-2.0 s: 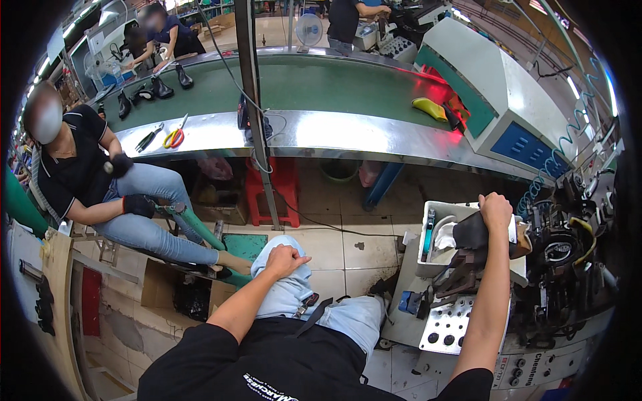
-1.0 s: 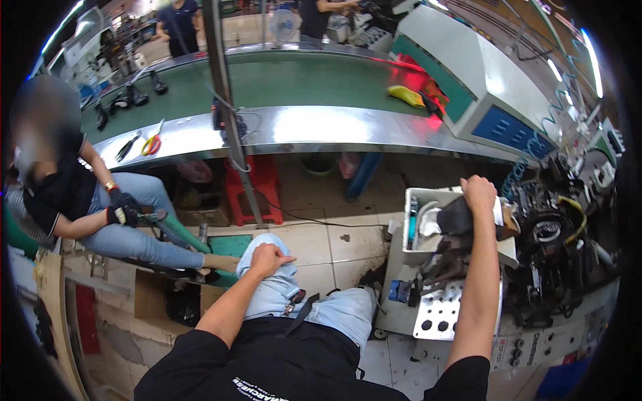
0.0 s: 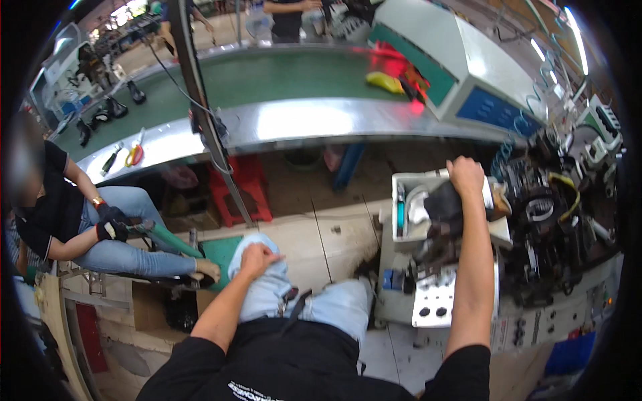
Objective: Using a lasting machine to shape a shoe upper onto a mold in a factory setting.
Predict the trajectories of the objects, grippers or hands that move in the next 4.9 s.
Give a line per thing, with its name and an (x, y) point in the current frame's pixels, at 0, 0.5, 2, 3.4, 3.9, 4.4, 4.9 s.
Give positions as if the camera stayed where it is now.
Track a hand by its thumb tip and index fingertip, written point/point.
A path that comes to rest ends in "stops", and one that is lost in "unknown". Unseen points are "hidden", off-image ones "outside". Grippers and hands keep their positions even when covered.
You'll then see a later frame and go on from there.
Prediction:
right hand: (448, 165)/(458, 172) (449, 165)/(460, 172) (449, 165)/(458, 171) (443, 164)/(450, 169) (444, 164)/(450, 169) (444, 164)/(450, 169) (443, 163)/(444, 166)

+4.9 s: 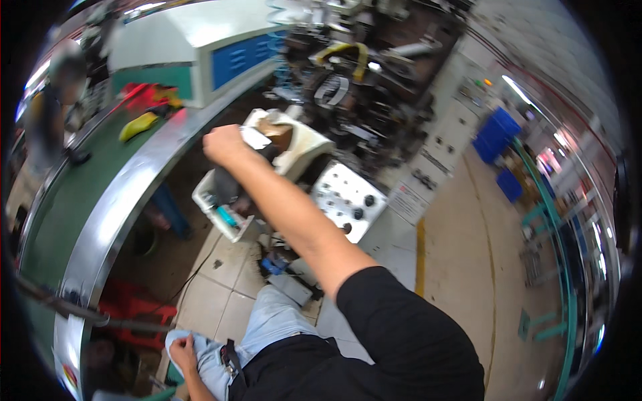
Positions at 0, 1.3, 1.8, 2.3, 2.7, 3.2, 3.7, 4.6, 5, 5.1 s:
left hand: (189, 336)/(187, 342) (185, 337)/(184, 345) (185, 336)/(184, 344) (188, 336)/(185, 336) (185, 335)/(183, 343) (185, 336)/(183, 343) (186, 336)/(183, 343) (214, 333)/(205, 342) stops

